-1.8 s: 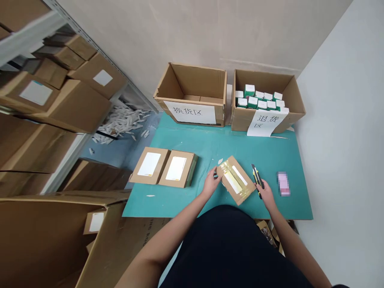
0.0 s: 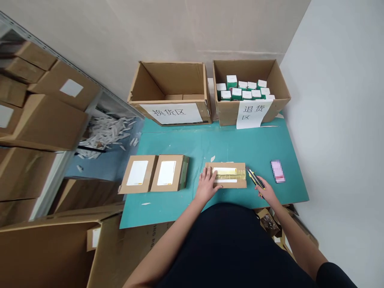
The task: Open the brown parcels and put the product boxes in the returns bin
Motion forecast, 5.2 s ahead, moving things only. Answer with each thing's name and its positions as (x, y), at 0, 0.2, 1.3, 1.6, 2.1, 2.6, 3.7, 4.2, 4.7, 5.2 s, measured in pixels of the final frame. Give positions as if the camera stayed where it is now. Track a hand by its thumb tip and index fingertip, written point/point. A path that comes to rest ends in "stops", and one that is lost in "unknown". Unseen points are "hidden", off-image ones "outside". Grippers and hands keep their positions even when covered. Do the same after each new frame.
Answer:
black and yellow utility knife: (256, 180) (256, 181) (256, 186) (255, 190) (258, 188) (257, 190) (256, 182) (256, 187) (254, 194) (262, 186)
right hand: (255, 186)/(256, 177) (256, 188)/(256, 177) (256, 193)/(255, 181) (256, 197)/(256, 185) (260, 196)/(257, 183) (258, 198)/(256, 185) (256, 190)/(256, 179) (255, 193)/(255, 181) (253, 200)/(252, 187) (261, 192)/(262, 185)

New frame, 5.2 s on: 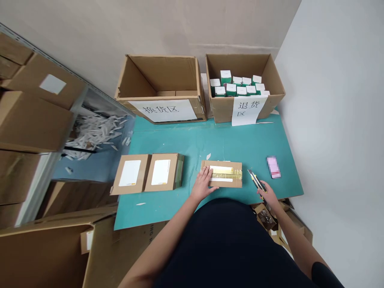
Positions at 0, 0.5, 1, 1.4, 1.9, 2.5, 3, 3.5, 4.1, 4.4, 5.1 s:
black and yellow utility knife: (257, 182) (260, 171) (257, 168) stops
left hand: (218, 187)/(213, 168) (218, 185)/(212, 168) (216, 186)/(218, 174) (217, 184)/(222, 177) (217, 184)/(221, 178) (217, 183)/(220, 175) (219, 191)/(220, 191) (214, 177)/(216, 173) (199, 176)/(201, 175) (193, 175)/(193, 171) (206, 192)/(202, 175)
right hand: (257, 188)/(258, 181) (258, 175)/(261, 172) (253, 169)/(254, 164) (226, 173)/(222, 165) (228, 168)/(223, 160) (229, 158)/(226, 155) (227, 149)/(226, 146) (226, 169)/(225, 169) (237, 174)/(237, 176) (246, 172)/(244, 173) (239, 191)/(237, 173)

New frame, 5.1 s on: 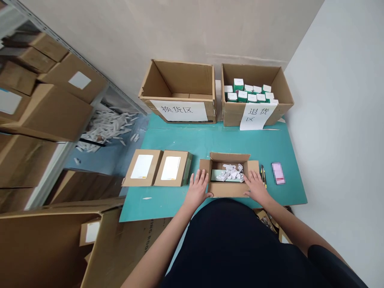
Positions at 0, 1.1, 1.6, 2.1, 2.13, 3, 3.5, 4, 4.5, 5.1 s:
brown cardboard parcel: (229, 174) (229, 172) (231, 171) (230, 172) (230, 171) (231, 172) (229, 165) (228, 155) stops
green and white product box: (223, 175) (223, 175) (225, 175) (226, 177) (226, 176) (225, 173) (225, 165) (228, 154) (233, 172) (234, 184)
left hand: (212, 191)/(209, 174) (216, 188)/(218, 179) (216, 185)/(221, 179) (221, 179)/(222, 171) (221, 179)/(222, 171) (207, 172)/(205, 166) (208, 165)/(210, 164) (210, 154)/(203, 147) (233, 187)/(230, 161) (232, 197)/(226, 173)
right hand: (244, 193)/(243, 176) (231, 181)/(226, 181) (232, 177)/(227, 171) unknown

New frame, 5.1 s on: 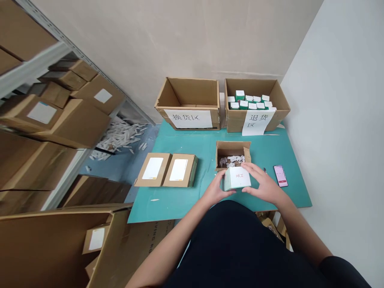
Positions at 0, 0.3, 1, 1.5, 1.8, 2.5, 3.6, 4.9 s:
green and white product box: (237, 178) (237, 184) (236, 187) (230, 187) (228, 187) stops
left hand: (235, 192)/(230, 171) (235, 196)/(230, 178) (231, 198)/(231, 176) (229, 195)/(226, 182) (228, 194)/(225, 184) (228, 197)/(221, 184) (221, 187)/(224, 181) (220, 182)/(221, 184)
right hand: (242, 189)/(239, 163) (236, 197)/(237, 166) (240, 195)/(230, 175) (233, 191)/(229, 178) (231, 192)/(227, 178) (228, 184)/(223, 176) (229, 189)/(224, 181) (229, 191)/(227, 185)

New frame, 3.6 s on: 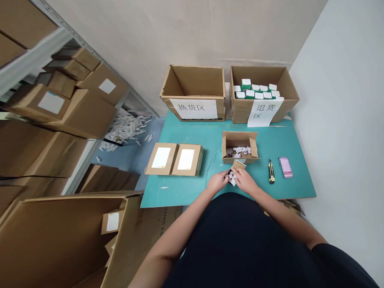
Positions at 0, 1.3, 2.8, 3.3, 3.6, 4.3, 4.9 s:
left hand: (227, 176)/(229, 171) (226, 172)/(227, 173) (219, 166)/(218, 161) (239, 179)/(238, 161) (234, 178)/(247, 169) (232, 180)/(245, 170) (241, 183)/(238, 163)
right hand: (235, 178)/(230, 170) (234, 179)/(233, 175) (260, 157)/(261, 141) (259, 147)/(253, 137) unknown

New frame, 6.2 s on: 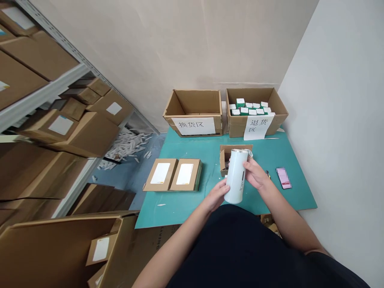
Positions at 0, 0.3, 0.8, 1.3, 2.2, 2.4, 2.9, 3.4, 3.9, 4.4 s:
pale blue thermos bottle: (236, 176) (235, 175) (233, 180) (233, 185) (235, 190) (233, 188) (233, 183) (233, 182) (229, 182) (236, 179)
left hand: (229, 186)/(239, 180) (230, 186)/(236, 177) (226, 187)/(237, 181) (236, 199)/(233, 181) (229, 181)/(229, 173) (226, 178)/(230, 176) (226, 176)/(228, 178) stops
right hand: (242, 162)/(236, 156) (240, 163)/(236, 156) (241, 163)/(237, 151) (236, 184)/(235, 166) (240, 195)/(238, 181) (239, 192)/(238, 178) (238, 187)/(238, 174) (237, 187)/(234, 174) (231, 186)/(228, 172) (238, 183)/(236, 170)

